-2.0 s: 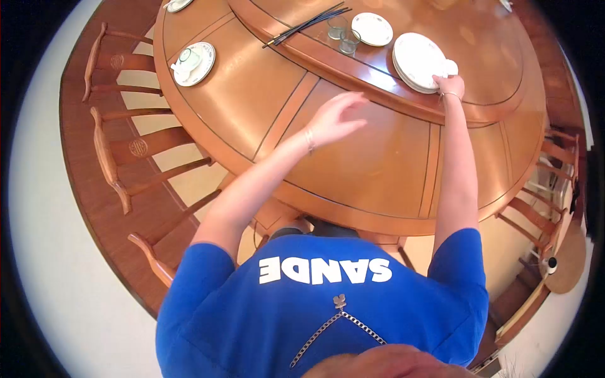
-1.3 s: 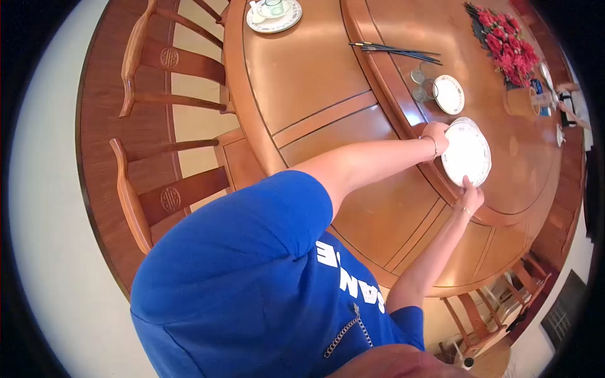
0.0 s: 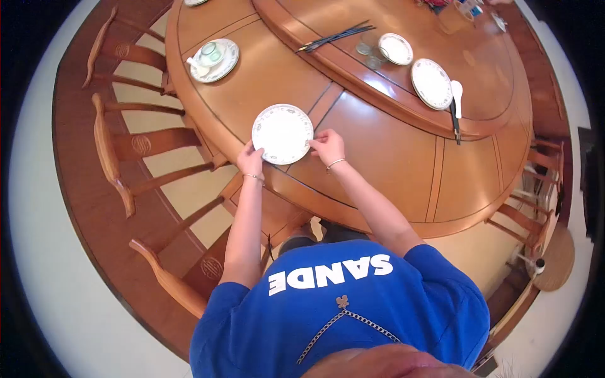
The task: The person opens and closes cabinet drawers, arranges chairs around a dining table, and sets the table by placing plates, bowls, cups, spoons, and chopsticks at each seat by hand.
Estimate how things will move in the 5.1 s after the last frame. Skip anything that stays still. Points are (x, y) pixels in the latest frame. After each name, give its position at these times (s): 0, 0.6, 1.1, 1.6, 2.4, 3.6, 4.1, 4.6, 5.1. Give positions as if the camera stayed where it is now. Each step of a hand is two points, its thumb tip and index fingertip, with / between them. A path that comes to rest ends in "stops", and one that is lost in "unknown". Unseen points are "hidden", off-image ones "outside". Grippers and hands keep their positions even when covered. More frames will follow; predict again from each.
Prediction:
white patterned plate: (283, 134) (295, 130) stops
white patterned plate: (432, 83) (428, 97) (423, 115) (429, 190) (431, 184) stops
pair of black chopsticks: (455, 119) (455, 119) (455, 119) (455, 119) (455, 119) (446, 163) (468, 201) (471, 205) (472, 212)
pair of black chopsticks: (453, 119) (453, 119) (453, 119) (453, 119) (453, 119) (416, 158) (410, 174) (411, 183) (369, 156)
left hand: (265, 146)/(260, 137) (285, 127)/(276, 120) (357, 124)/(352, 118) (414, 183)/(411, 176) (409, 167)/(407, 161) (422, 167)/(423, 168) (415, 183)/(413, 185) (415, 194)/(412, 194) (373, 170)/(373, 168)
right hand: (316, 138)/(324, 135) (435, 96)/(436, 100) (430, 129)/(433, 125) (431, 208)/(432, 204) (464, 131)/(473, 127) (420, 192)/(411, 195) (435, 217)/(428, 219) (433, 215)/(427, 217) (422, 205)/(423, 203)

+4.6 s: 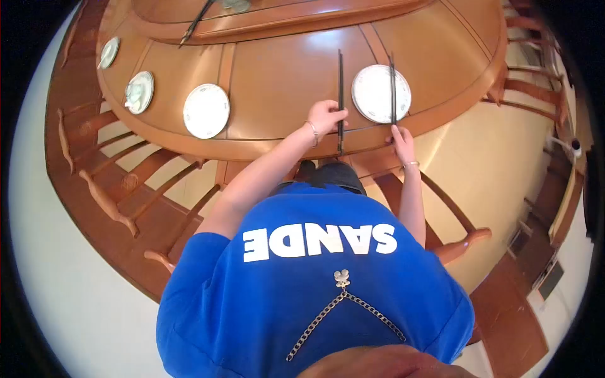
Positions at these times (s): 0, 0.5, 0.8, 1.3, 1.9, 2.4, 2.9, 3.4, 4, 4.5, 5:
white patterned plate: (206, 111) (206, 111) (206, 111) (206, 111) (212, 104) (221, 101) stops
pair of black chopsticks: (393, 93) (363, 95) (273, 109) stops
pair of black chopsticks: (340, 102) (278, 98) (225, 119) (203, 130) (196, 122) (198, 128) (195, 143) (197, 132) (191, 127) (194, 136) (196, 136)
small white bowl: outside outside outside outside outside outside outside (215, 81) (214, 99) stops
clear drinking glass: (240, 5) (240, 5) (240, 5) (240, 5) (240, 5) (240, 5) (240, 5) (240, 5) (240, 5) (233, 5) (201, 100)
left hand: (346, 112)/(345, 113) (283, 110)/(284, 108) (228, 125)/(231, 123) (208, 135)/(211, 132) (209, 121)/(206, 128) (208, 123)/(208, 128) (206, 137)/(206, 141) (206, 128)/(206, 131) (203, 125)/(202, 127) (206, 136)/(204, 137) (198, 141)/(202, 136)
right hand: (394, 127)/(393, 132) (365, 120)/(368, 118) (312, 123)/(314, 120) (271, 49)/(273, 52) (230, 87)/(235, 85) outside outside (220, 77)/(224, 78) (226, 36)/(243, 18) (230, 16)/(237, 1) (201, 108)/(189, 96)

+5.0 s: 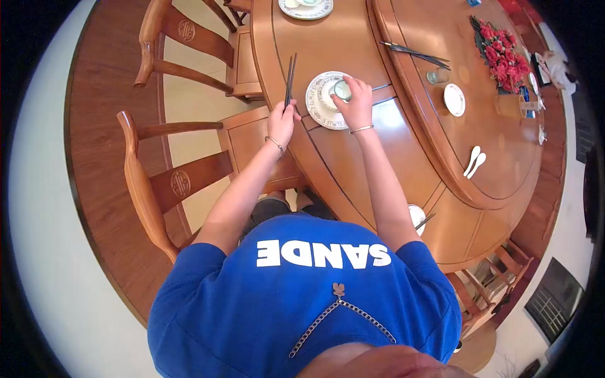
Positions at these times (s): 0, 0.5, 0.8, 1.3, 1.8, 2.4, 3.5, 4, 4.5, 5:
pair of black chopsticks: (288, 94) (290, 105) (317, 120) (363, 128) (350, 114) stops
small white bowl: (455, 99) (455, 99) (455, 99) (455, 99) (455, 99) (455, 99) (403, 218) (411, 221) stops
left hand: (290, 106)/(295, 105) (294, 113)/(301, 112) (321, 123)/(329, 118) (339, 146)/(339, 132) (300, 161)/(299, 152) (298, 153)/(297, 147) (405, 217)/(415, 207) (412, 219)/(420, 211) (412, 216)/(422, 202) (356, 180)/(357, 164)
right hand: (336, 96)/(346, 78) (336, 109)/(352, 92) (326, 155)/(325, 153) (354, 159)/(346, 160) (343, 138)/(337, 139) (438, 112)/(433, 116) (406, 233)/(406, 226) (410, 238)/(415, 239) (412, 242)/(418, 241) (472, 162)/(476, 163)

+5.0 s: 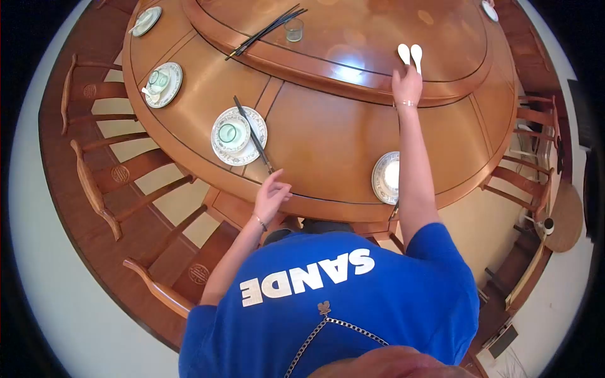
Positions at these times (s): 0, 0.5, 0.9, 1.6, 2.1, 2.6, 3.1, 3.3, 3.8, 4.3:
clear drinking glass: (294, 30) (294, 30) (294, 30) (294, 30) (294, 30) (294, 30) (294, 30) (294, 30) (296, 30) (276, 22)
white ceramic spoon: (405, 55) (401, 64) (398, 174) stops
white ceramic spoon: (417, 56) (417, 56) (417, 56) (417, 56) (416, 57) (396, 63) (306, 101) stops
left hand: (290, 189)/(285, 172) (253, 195)/(248, 184) (273, 191)/(269, 179) (263, 199)/(257, 189) (256, 201)/(251, 194) (261, 190)/(258, 181) (292, 81)/(272, 59) (300, 51)/(274, 30) (300, 41)/(284, 26) (285, 31)/(268, 19)
right hand: (399, 72)/(407, 69) (402, 77)/(407, 76) (399, 187)/(404, 180) (408, 160)/(414, 160) (407, 70)/(416, 74) (387, 80)/(392, 82) (307, 123)/(314, 118) stops

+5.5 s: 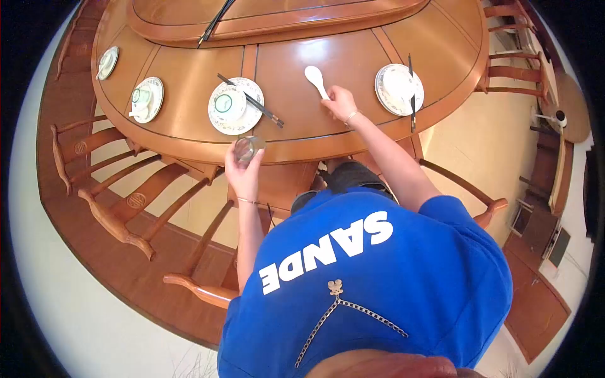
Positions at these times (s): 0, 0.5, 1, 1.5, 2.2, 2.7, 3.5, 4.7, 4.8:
clear drinking glass: (249, 150) (307, 120) (373, 90) (405, 81) (400, 81) (394, 82) stops
white ceramic spoon: (316, 80) (422, 96) (416, 85) (444, 86) (429, 87) (408, 85) (410, 97) (314, 89) (317, 93)
left hand: (261, 152)/(240, 141) (320, 129)/(306, 109) (386, 99)/(378, 78) (413, 89)/(409, 71) (402, 90)/(401, 69) (362, 109)/(350, 90) (311, 126)/(294, 115) (248, 249)/(239, 248) (247, 258)/(237, 257)
right hand: (323, 101)/(330, 99) (409, 115)/(412, 117) (411, 104)/(413, 106) (437, 107)/(437, 108) (428, 105)/(430, 106) (411, 105)/(414, 105) (409, 106)/(415, 108) (320, 94)/(316, 99) (323, 98)/(318, 102)

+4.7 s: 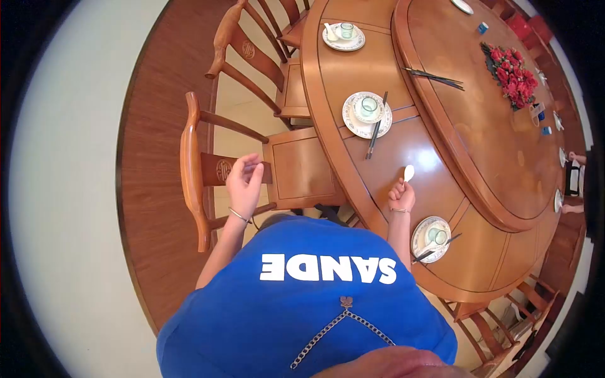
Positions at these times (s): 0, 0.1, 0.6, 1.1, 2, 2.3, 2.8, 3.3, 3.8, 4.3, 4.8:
white ceramic spoon: (407, 175) (405, 179) (395, 182) (383, 193) (378, 118) stops
bunch of black chopsticks: (435, 78) (435, 78) (435, 78) (435, 78) (435, 78) (435, 78) (435, 78) (437, 83) (433, 72) (179, 139) (121, 204)
left hand: (260, 165)/(257, 156) (253, 167)/(249, 156) (182, 211)/(176, 200) (165, 223)/(161, 213) (164, 230)/(158, 222) (172, 221)/(165, 213) (176, 220)/(169, 213) (161, 239)/(157, 237) (157, 230)/(156, 227) (133, 205)/(141, 186) (120, 206)/(125, 201)
right hand: (406, 181)/(401, 179) (403, 185)/(399, 183) (386, 186)/(384, 182) (372, 199)/(370, 196) (368, 126)/(369, 129) (364, 129)/(372, 129) (418, 76)/(414, 84) (421, 72)/(412, 69) (414, 73)/(408, 76) (194, 173)/(200, 190) (135, 233)/(140, 242)

